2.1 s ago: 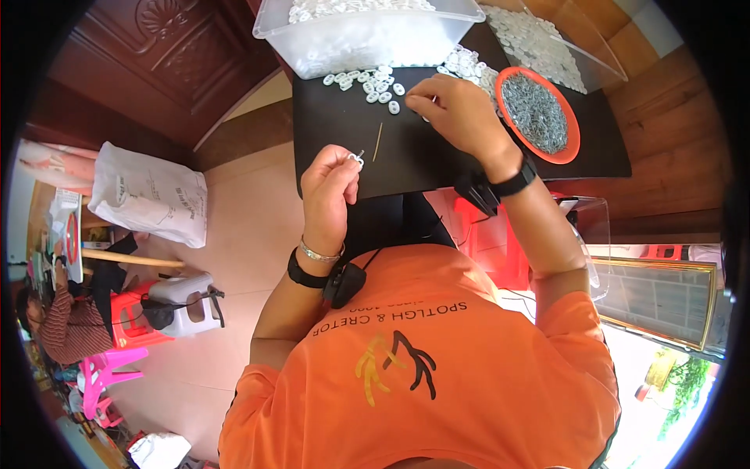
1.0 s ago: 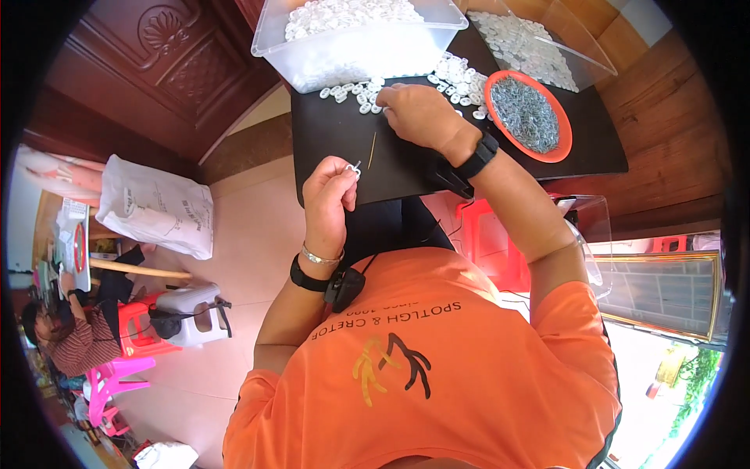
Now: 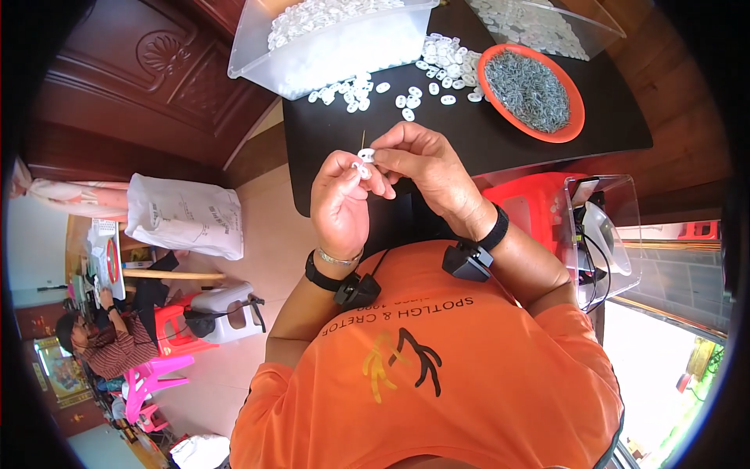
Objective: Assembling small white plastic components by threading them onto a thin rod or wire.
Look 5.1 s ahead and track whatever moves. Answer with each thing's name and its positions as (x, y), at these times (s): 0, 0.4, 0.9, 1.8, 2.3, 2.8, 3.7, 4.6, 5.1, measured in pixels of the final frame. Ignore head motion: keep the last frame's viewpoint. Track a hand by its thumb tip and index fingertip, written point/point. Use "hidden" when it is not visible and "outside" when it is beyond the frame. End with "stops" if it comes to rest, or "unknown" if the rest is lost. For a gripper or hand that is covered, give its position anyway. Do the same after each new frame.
white oval plastic piece: (362, 171) (368, 170) (367, 172) (371, 175) (371, 178) (372, 178) (371, 180) (380, 181) (391, 182)
white oval plastic piece: (367, 155) (380, 146) (376, 154) (379, 158) (381, 160) (380, 162) (378, 164) (381, 172) (391, 174)
small metal pin: (364, 160) (371, 161) (371, 165) (375, 168) (376, 170) (377, 171) (375, 173) hidden hidden
left hand: (350, 169)/(365, 173) (358, 168)/(368, 177) (361, 171)/(366, 182) (367, 176)/(368, 186) (366, 177)/(366, 188) (368, 177)/(367, 190) (366, 178)/(367, 191) (364, 170)/(380, 182) (374, 165)/(389, 179)
right hand: (379, 152)/(376, 150) (389, 148)/(382, 141) (387, 158)/(381, 148) (390, 163)/(380, 153) (392, 158)/(382, 151) (391, 163)/(382, 154) (388, 166)/(380, 157) (384, 193)/(380, 169) (386, 196)/(385, 162)

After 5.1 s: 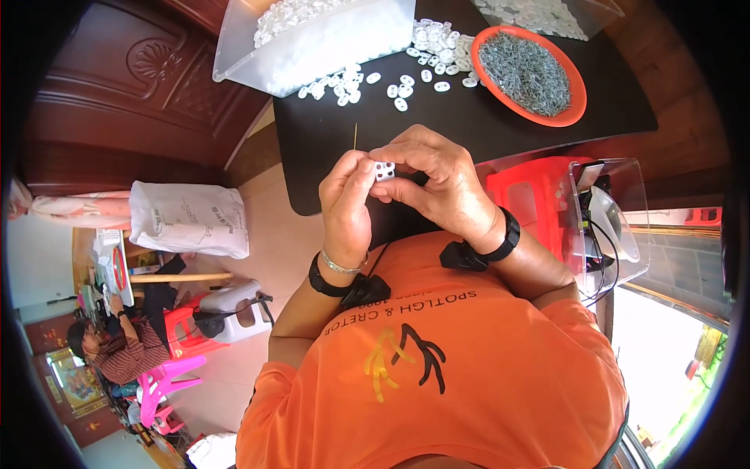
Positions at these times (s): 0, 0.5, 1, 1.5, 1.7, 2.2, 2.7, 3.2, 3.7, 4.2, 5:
white oval plastic piece: (384, 176) (390, 178) (376, 181) (519, 1) hidden hidden hidden hidden hidden hidden hidden
white oval plastic piece: (384, 168) (390, 172) (377, 177) outside hidden hidden hidden hidden hidden hidden hidden
left hand: (365, 159)/(382, 172) (371, 165)/(387, 180) (355, 168)/(376, 179) (342, 176)/(360, 187) (340, 174)/(358, 186) (321, 180)/(338, 190) (317, 180)/(336, 191) (298, 171)/(313, 175) (295, 105)/(296, 93) (350, 118)/(343, 92) (371, 118)/(376, 97)
right hand: (380, 190)/(377, 156) (387, 194)/(381, 161) (375, 187)/(369, 171) outside unknown

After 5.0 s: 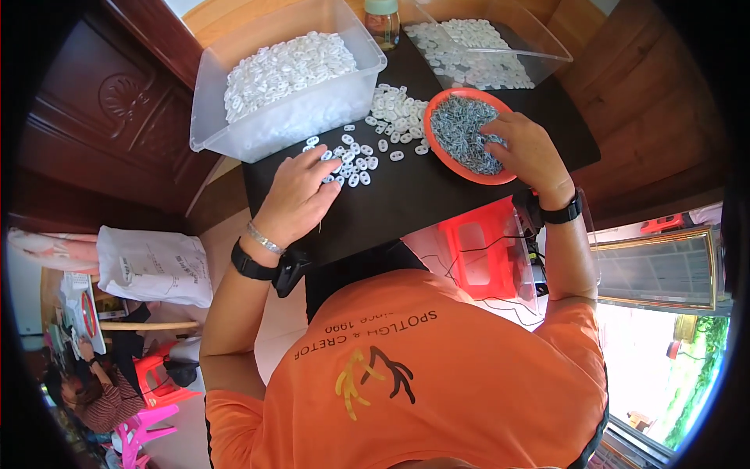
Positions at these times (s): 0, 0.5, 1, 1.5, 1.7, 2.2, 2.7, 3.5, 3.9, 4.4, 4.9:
white oval plastic piece: hidden hidden hidden hidden (374, 157) (375, 156) (369, 157) (353, 181) (349, 193) (355, 219) (343, 227)
left hand: (334, 188)/(338, 167) (328, 220)/(335, 199) (311, 228)/(321, 213) (314, 233)/(332, 229) (316, 236)/(332, 231) (315, 237)/(332, 232) (314, 230)/(332, 224) (351, 191)/(357, 197) (344, 200)/(346, 211) (353, 220)/(356, 225) (340, 225)/(344, 234)
right hand: (494, 146)/(487, 130) (476, 135)/(477, 131) (447, 146)/(444, 137) (373, 157)/(369, 151) (369, 162)/(366, 154) (380, 161)/(379, 150) (374, 163)/(375, 157) (361, 183)/(358, 182) (365, 206)/(361, 203) (367, 221)/(372, 219) (448, 154)/(449, 144)

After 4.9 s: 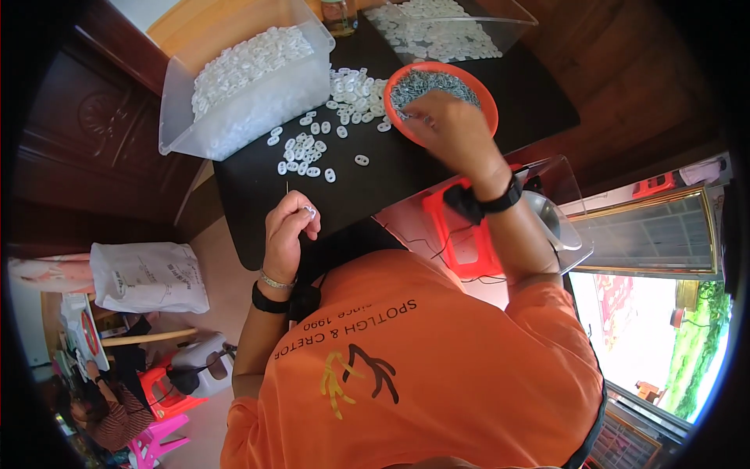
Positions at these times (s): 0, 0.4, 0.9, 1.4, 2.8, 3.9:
right hand: (411, 127)/(411, 117) (434, 105)/(440, 105) (439, 97)/(450, 100) (438, 101)/(444, 103) (447, 92)/(455, 96) (316, 201)/(316, 203)

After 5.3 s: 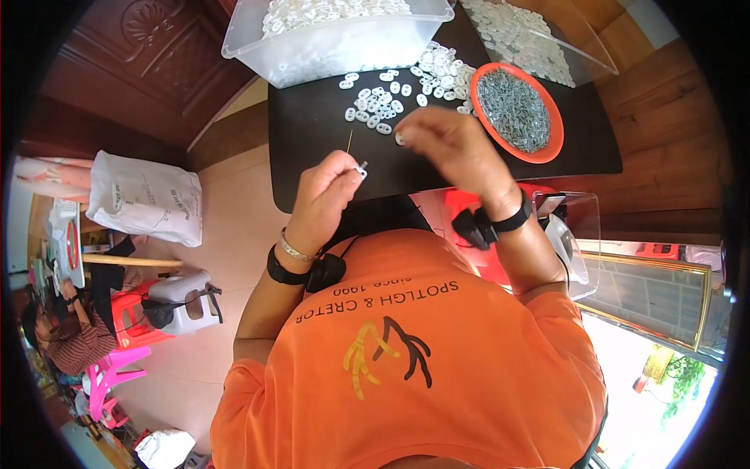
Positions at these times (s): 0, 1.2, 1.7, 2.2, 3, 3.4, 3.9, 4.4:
white oval plastic piece: (360, 172) (380, 167) (387, 170) (386, 171) (386, 169) (393, 173) (398, 176) (398, 180)
white oval plastic piece: (400, 138) (405, 141) (397, 152) (392, 156) (387, 160) (393, 164) (398, 168) (399, 176)
small metal pin: (364, 164) (385, 159) (390, 162) (387, 165) hidden hidden hidden hidden
left hand: (358, 175)/(356, 184) (376, 165)/(375, 178) (382, 168)/(380, 180) (381, 170)/(379, 182) (380, 164)/(382, 178) (386, 162)/(390, 177) (383, 160)/(393, 174) (387, 166)/(396, 180)
right hand: (409, 138)/(405, 137) (414, 137)/(399, 131) (405, 148)/(395, 143) (401, 156)/(392, 149) (386, 185)/(385, 155) (392, 186)/(391, 160) (394, 184)/(396, 156) (394, 188)/(396, 164)

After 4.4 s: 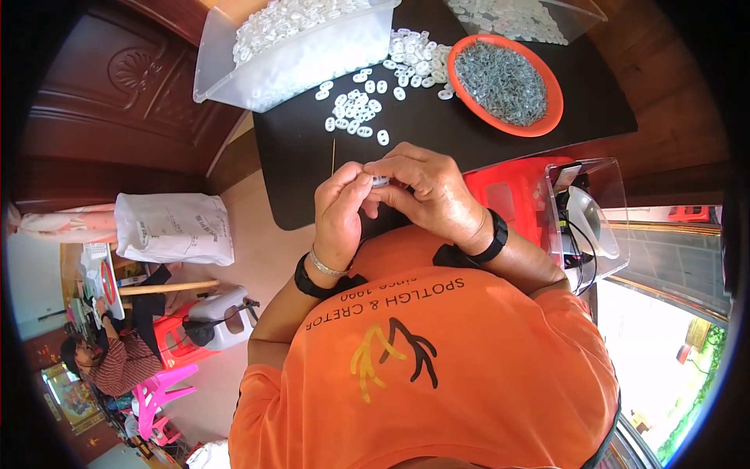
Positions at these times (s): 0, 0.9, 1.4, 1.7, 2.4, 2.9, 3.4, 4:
left hand: (365, 172)/(380, 184) (335, 176)/(352, 185) (329, 181)/(345, 192) (333, 181)/(348, 194) (359, 174)/(370, 185) (364, 171)/(371, 181) (356, 174)/(362, 184) (358, 175)/(363, 186)

